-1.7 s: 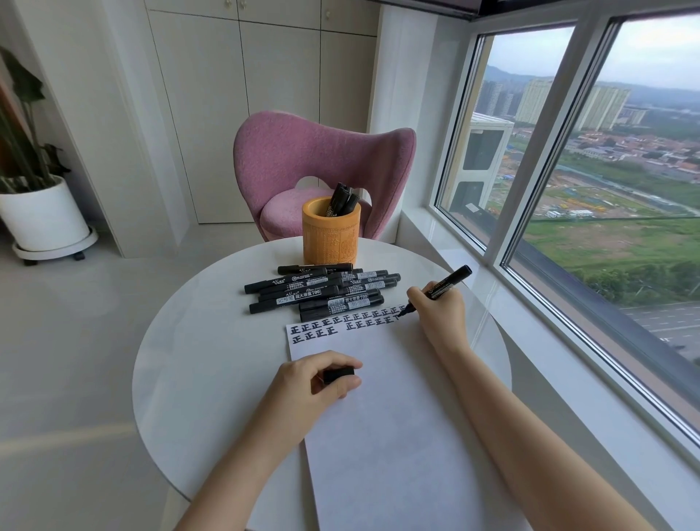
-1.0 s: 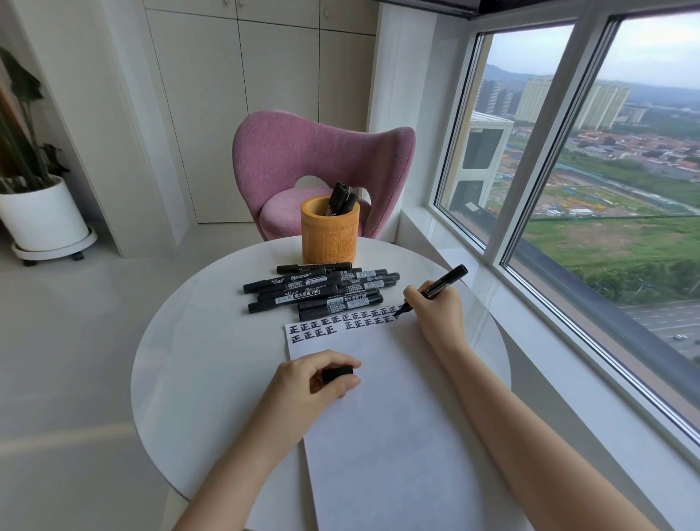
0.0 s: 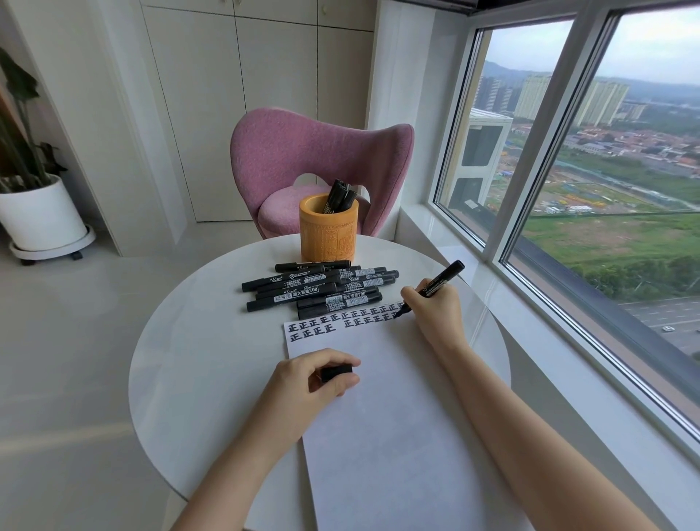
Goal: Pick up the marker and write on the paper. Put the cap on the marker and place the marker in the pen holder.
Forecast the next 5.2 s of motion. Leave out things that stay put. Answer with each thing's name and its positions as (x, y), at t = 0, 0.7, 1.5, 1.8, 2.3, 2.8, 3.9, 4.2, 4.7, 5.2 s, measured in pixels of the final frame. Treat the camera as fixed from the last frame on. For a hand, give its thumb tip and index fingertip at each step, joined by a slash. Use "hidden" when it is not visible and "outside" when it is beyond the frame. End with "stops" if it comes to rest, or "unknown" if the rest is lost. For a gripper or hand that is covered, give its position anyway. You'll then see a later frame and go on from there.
black marker: (430, 288) (437, 288) (443, 285) (419, 310) (383, 329) (371, 326) (347, 193) (345, 173) (333, 197) (337, 195)
black marker cap: (337, 372) (337, 372) (325, 354) (321, 347) (333, 352) (323, 346) (330, 224) (326, 204) hidden hidden
left hand: (357, 378)/(362, 366) (356, 378)/(362, 366) (345, 359)/(350, 343) (339, 349)/(326, 340) (356, 358)/(339, 353) (347, 346)/(335, 344) (285, 305)/(292, 304) (274, 304)/(283, 302) (267, 305)/(274, 292) (272, 311)/(276, 298)
right hand: (408, 296)/(423, 302) (415, 293)/(424, 298) (411, 271)/(426, 287) (387, 292)/(416, 315) (355, 319)/(380, 339) (341, 310)/(374, 334) (350, 186)/(363, 166) (353, 174)/(364, 138) (343, 195)/(339, 178) (348, 219)/(346, 198)

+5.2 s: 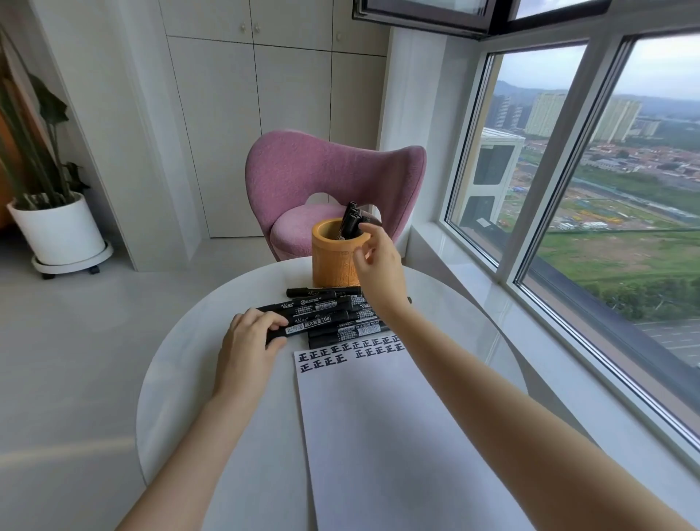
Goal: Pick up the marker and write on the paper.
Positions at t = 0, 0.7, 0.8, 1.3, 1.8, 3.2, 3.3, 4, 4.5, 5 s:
black marker: (313, 323) (361, 318) (363, 326) (379, 343) (464, 318) (454, 318) stops
black marker cap: (276, 333) (321, 339) (328, 347) (335, 370) (351, 400) stops
left hand: (282, 339)/(287, 325) (334, 331)/(331, 325) (348, 336)/(342, 332) (360, 359)/(360, 363) (368, 408)/(381, 392) (372, 412)/(368, 400) stops
right hand: (360, 247)/(359, 225) (343, 307)/(353, 323) (346, 312)/(355, 333) (371, 324)/(370, 344) (426, 307)/(455, 331) (429, 322)/(431, 334) (428, 322)/(428, 333) (433, 323)/(433, 330) stops

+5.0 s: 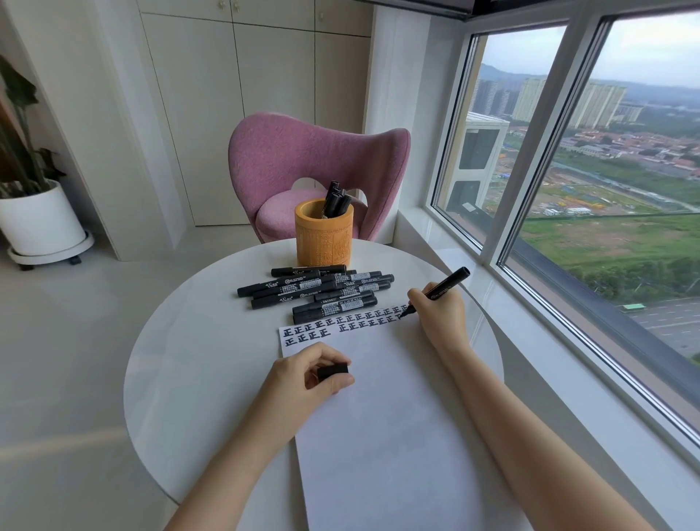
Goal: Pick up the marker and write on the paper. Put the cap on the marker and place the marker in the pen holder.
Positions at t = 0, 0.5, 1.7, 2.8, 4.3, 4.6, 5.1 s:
black marker: (435, 292) (434, 293) (435, 293) (449, 288) (352, 319) (329, 307) (337, 257)
black marker cap: (332, 371) (333, 371) (332, 371) (329, 359) (310, 340) (292, 323) (337, 286)
left hand: (353, 380)/(351, 368) (353, 379)/(349, 367) (353, 380)/(349, 367) (347, 366)/(349, 349) (333, 332)/(331, 327) (313, 309)/(309, 324) (299, 296)/(303, 304)
right hand: (414, 298)/(418, 302) (412, 298)/(414, 312) (414, 299)/(418, 305) (415, 278)/(439, 297) (337, 293)/(347, 339) (331, 312)/(325, 297) (332, 256)/(340, 246)

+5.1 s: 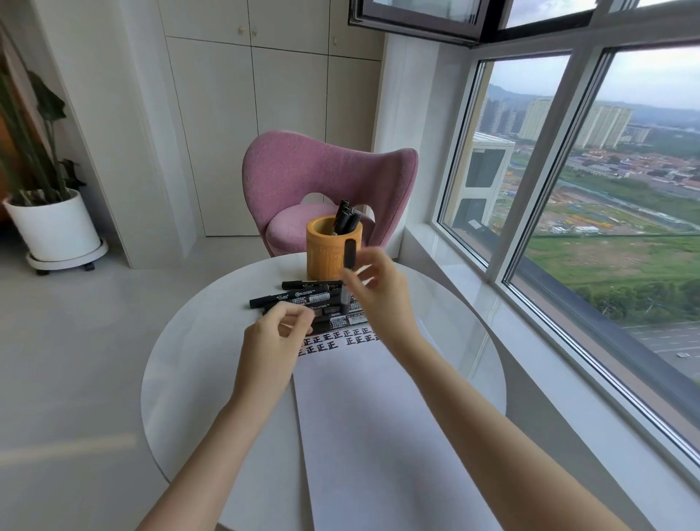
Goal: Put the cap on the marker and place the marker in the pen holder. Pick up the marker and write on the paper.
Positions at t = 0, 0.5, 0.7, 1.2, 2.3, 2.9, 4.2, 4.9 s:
black marker: (348, 274) (348, 199) (341, 209) (332, 218) (333, 216) (333, 216) hidden hidden
black marker cap: (346, 301) (331, 227) hidden hidden hidden hidden hidden hidden
black marker: (348, 322) (348, 322) (348, 322) (348, 322) (341, 311) (366, 322) (450, 299) (448, 304)
black marker cap: (318, 327) (318, 327) (318, 327) (318, 327) (311, 317) (336, 343) (335, 373) (333, 376)
left hand: (310, 310)/(313, 317) (309, 326)/(315, 320) (308, 325)/(314, 321) (309, 330)/(316, 319) (307, 317)/(310, 310) (358, 339)/(354, 332) (352, 380)/(362, 365) (350, 383)/(350, 371)
right hand: (342, 271)/(349, 263) (355, 197)/(369, 173) (345, 210)/(349, 188) (348, 232)/(341, 203) (348, 310)/(346, 327) (351, 315)/(361, 332) (416, 290)/(434, 317) (425, 310)/(432, 317)

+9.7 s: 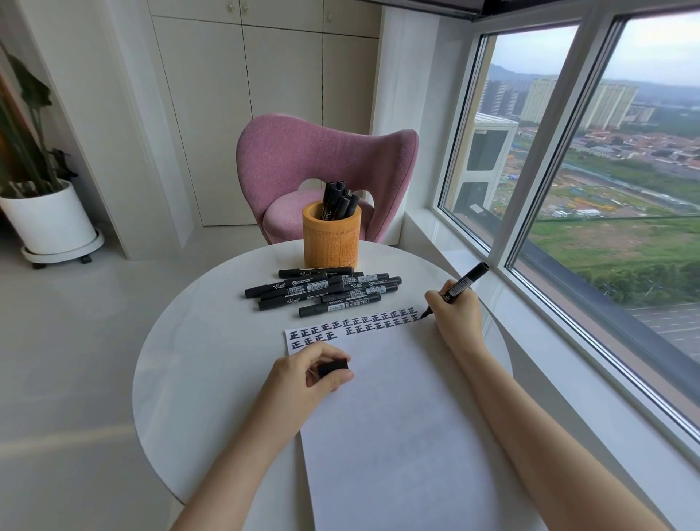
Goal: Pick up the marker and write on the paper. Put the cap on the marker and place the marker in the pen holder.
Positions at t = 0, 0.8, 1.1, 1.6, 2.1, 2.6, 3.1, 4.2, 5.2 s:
black marker: (456, 290) (427, 297) (399, 316) (372, 332) (327, 318) (322, 296) (346, 182) (339, 201) (339, 201)
black marker cap: (332, 367) (325, 349) (321, 344) (324, 353) (290, 337) (312, 266) (328, 214) hidden hidden
black marker: (340, 304) (340, 304) (340, 304) (340, 304) (340, 304) (340, 304) (340, 304) (336, 302) (325, 317)
left hand: (351, 376)/(350, 365) (342, 355)/(334, 340) (339, 350)/(330, 338) (348, 358)/(337, 355) (312, 329)/(312, 328) (297, 289)/(307, 318) (298, 311)/(304, 305) (313, 307)/(315, 298) (307, 330)/(302, 359)
right hand: (433, 300)/(441, 304) (396, 284)/(408, 299) (369, 302)/(399, 322) (349, 325)/(371, 341) (335, 294)/(341, 342) (309, 302)/(317, 298) (352, 178)/(370, 149) (355, 228)/(345, 218) (302, 317)/(317, 343)

